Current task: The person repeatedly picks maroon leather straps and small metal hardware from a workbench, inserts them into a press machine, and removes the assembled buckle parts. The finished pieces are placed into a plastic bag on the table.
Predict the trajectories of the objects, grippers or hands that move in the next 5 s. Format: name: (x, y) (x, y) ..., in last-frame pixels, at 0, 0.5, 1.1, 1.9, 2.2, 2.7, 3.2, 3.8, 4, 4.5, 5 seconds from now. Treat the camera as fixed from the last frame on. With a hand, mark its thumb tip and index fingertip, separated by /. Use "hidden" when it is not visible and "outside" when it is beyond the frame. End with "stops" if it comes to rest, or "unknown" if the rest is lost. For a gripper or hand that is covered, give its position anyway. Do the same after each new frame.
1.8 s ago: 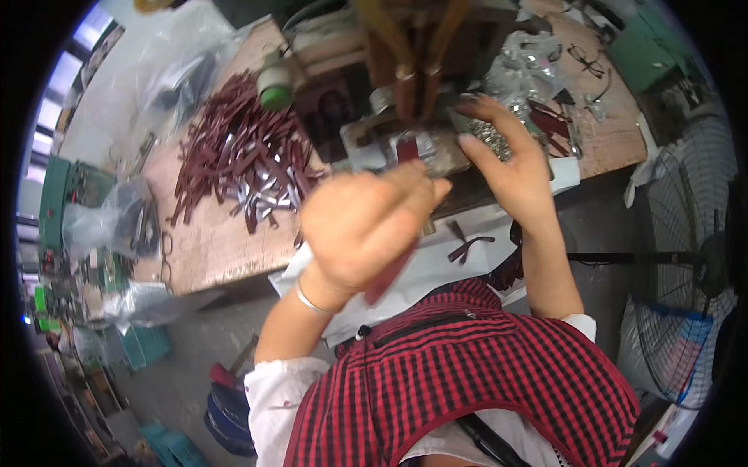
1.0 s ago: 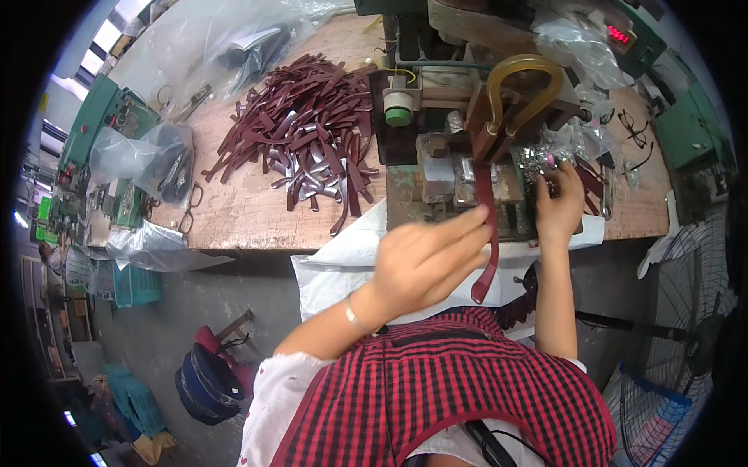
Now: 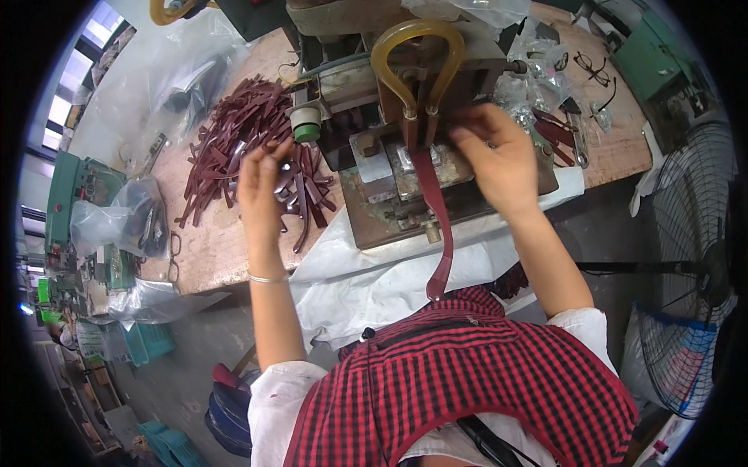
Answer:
maroon strap: hidden (225, 154) (442, 222) (440, 220) (440, 220) (440, 220) (440, 220) hidden hidden hidden hidden
maroon strap: hidden hidden hidden hidden hidden hidden (233, 212) (450, 211) stops
left hand: (268, 155)/(274, 145) (290, 113)/(279, 95) (450, 211)/(451, 211) (282, 222)/(283, 216) (291, 222)/(301, 214) (306, 209)/(310, 199) (258, 197)/(259, 189) (443, 223)/(451, 217) (444, 225)/(452, 219) (214, 230)/(210, 221) (269, 188)/(269, 176)
right hand: (453, 134)/(449, 118) (428, 138)/(431, 101) (510, 141)/(516, 135) (514, 134)/(513, 124) (510, 137)/(510, 129) (449, 136)/(450, 117) (431, 156)/(434, 112) (515, 143)/(518, 137) (489, 149)/(485, 139) (505, 142)/(505, 132) (527, 167)/(526, 159)

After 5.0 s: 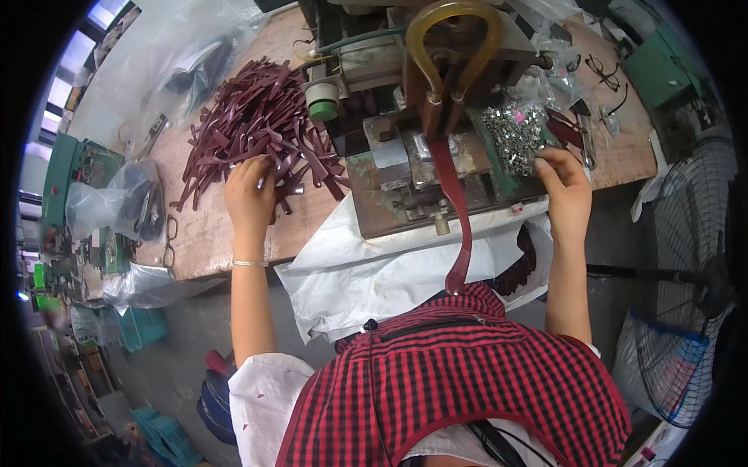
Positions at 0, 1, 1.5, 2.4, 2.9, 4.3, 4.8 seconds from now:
maroon strap: hidden (428, 213) (460, 205) (458, 206) (458, 206) (458, 206) hidden
left hand: (270, 172)/(270, 160) (441, 206)/(436, 197) (466, 202)/(468, 199) (232, 144)/(230, 139) (283, 181)/(281, 161) (437, 218)/(449, 212) (316, 113)/(276, 85)
right hand: (537, 163)/(536, 154) (513, 149)/(518, 127) (533, 126)/(526, 119) (557, 170)/(556, 161) (458, 132)/(462, 107) (489, 122)/(492, 115) (517, 117)/(515, 107)

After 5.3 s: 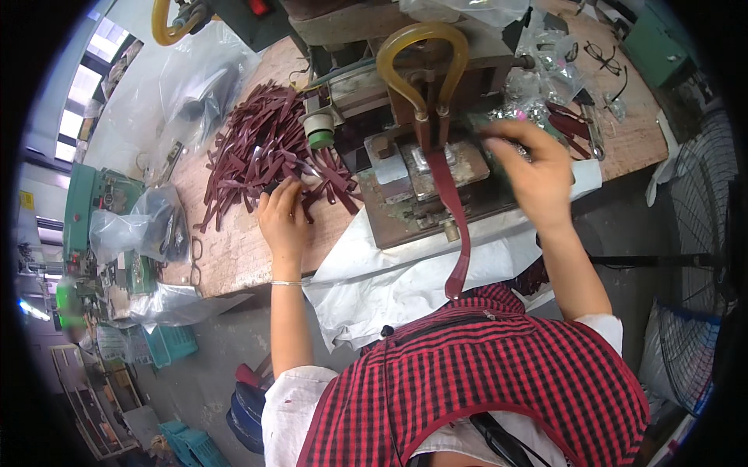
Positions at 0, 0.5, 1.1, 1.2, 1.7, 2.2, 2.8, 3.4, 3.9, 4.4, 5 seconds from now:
maroon strap: hidden (265, 195) (453, 216) (455, 217) (459, 213) (459, 213) (459, 213) (459, 213) hidden hidden hidden
maroon strap: hidden hidden hidden hidden hidden hidden (297, 192) (419, 239) (305, 125) (332, 144) (322, 168)
left hand: (293, 197)/(291, 181) (274, 188)/(277, 179) (459, 213)/(464, 204) (461, 211)/(467, 204) (364, 193)/(343, 179) (298, 157)/(294, 153) (305, 194)/(297, 195) (409, 217)/(406, 207) (264, 133)/(269, 119) (228, 142)/(243, 123) (248, 169)/(259, 156)
right hand: (492, 145)/(488, 129) (436, 147)/(444, 105) (524, 128)/(529, 121) (518, 137)/(523, 130) (519, 132)/(523, 126) (544, 157)/(544, 149) (449, 139)/(451, 113) (498, 141)/(498, 117) (524, 129)/(526, 119) (518, 126)/(523, 119) (487, 125)/(485, 115)

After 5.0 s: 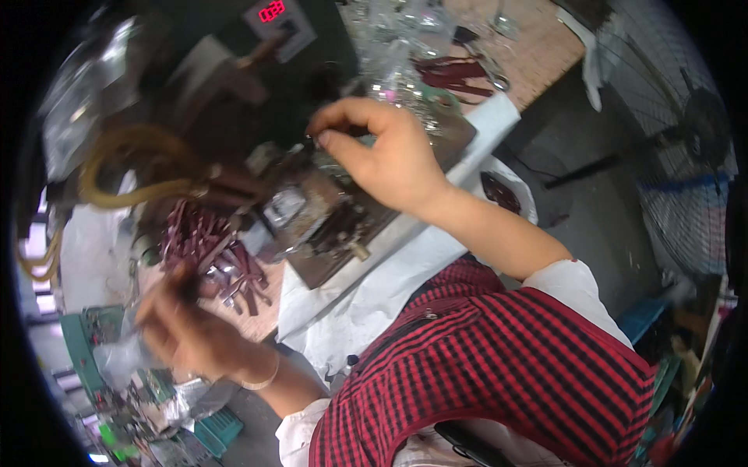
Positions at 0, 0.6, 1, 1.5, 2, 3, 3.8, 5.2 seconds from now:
maroon strap: (181, 286) (165, 299) (316, 267) (320, 267) (313, 251) (313, 251) (313, 251) hidden
maroon strap: hidden hidden hidden hidden hidden (189, 294) (318, 259) (316, 251)
left hand: (154, 297)/(157, 281) (183, 278)/(184, 272) (328, 247)/(319, 244) (295, 274)/(290, 260) (181, 289)/(177, 281) (191, 294)/(194, 281) (335, 243)/(322, 239) (213, 264)/(221, 265)
right hand: (328, 138)/(324, 128) (300, 217)/(271, 160) (396, 118)/(396, 106) (372, 135)/(373, 124) (388, 95)/(389, 93) (276, 196)/(266, 151) (397, 102)/(401, 93) (293, 180)/(289, 157)

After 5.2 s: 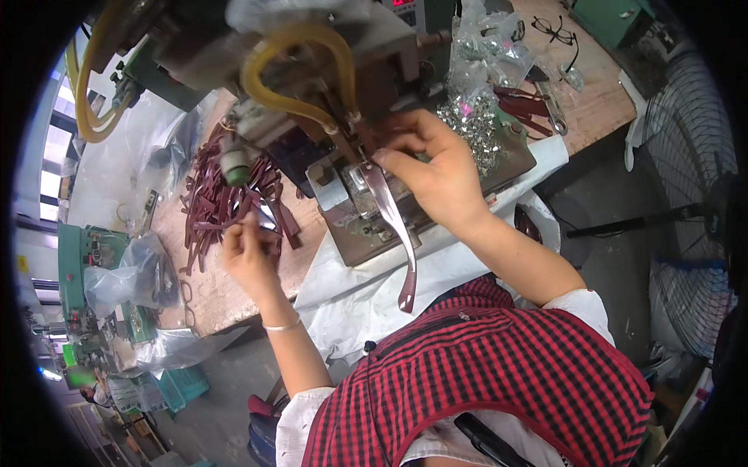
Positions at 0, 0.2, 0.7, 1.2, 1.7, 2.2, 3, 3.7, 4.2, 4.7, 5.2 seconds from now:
maroon strap: (251, 222) (215, 238) (398, 229) (396, 229) (396, 229) (396, 229) (396, 229) hidden hidden hidden hidden
maroon strap: hidden hidden hidden hidden (273, 235) (275, 231) (311, 248) (389, 222) (404, 228) stops
left hand: (252, 217)/(258, 221) (225, 227)/(234, 216) (408, 224)/(408, 216) (325, 264)/(326, 259) (273, 253)/(268, 252) (269, 221)/(273, 228) (312, 236)/(310, 224) (392, 218)/(390, 213) (409, 226)/(408, 224) (278, 213)/(263, 218) (266, 239)/(260, 232)
right hand: (382, 155)/(382, 133) (371, 161)/(372, 125) (464, 140)/(467, 127) (470, 118)/(469, 109) (492, 137)/(491, 127) (383, 154)/(379, 133) (381, 178)/(367, 121) (434, 114)/(429, 75) (480, 153)/(488, 142) (462, 129)/(464, 122) (460, 151)/(458, 134)

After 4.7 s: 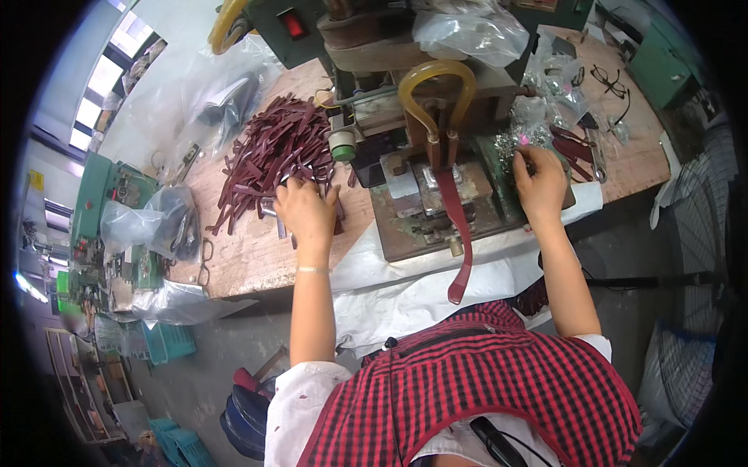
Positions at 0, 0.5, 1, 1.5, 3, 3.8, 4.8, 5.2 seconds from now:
maroon strap: hidden hidden (319, 219) (458, 233) (456, 232) (456, 232) hidden hidden
maroon strap: hidden hidden hidden hidden (322, 203) (461, 232) (475, 228) (475, 228)
bunch of maroon straps: (278, 158) (278, 158) (278, 158) (278, 158) (278, 158) (278, 158) (280, 150) (282, 173)
left hand: (330, 192)/(315, 192) (311, 214)/(307, 205) (349, 204)/(351, 194) (472, 224)/(467, 222) (326, 192)/(328, 194) (478, 230)/(474, 222) (342, 109)/(334, 107) (315, 177)/(319, 167)
right hand: (522, 158)/(525, 152) (521, 176)/(523, 161) (450, 159)/(457, 124) (526, 169)/(531, 158) (461, 159)/(464, 139) (531, 172)/(535, 165) (534, 161)/(534, 152) (531, 169)/(528, 157)

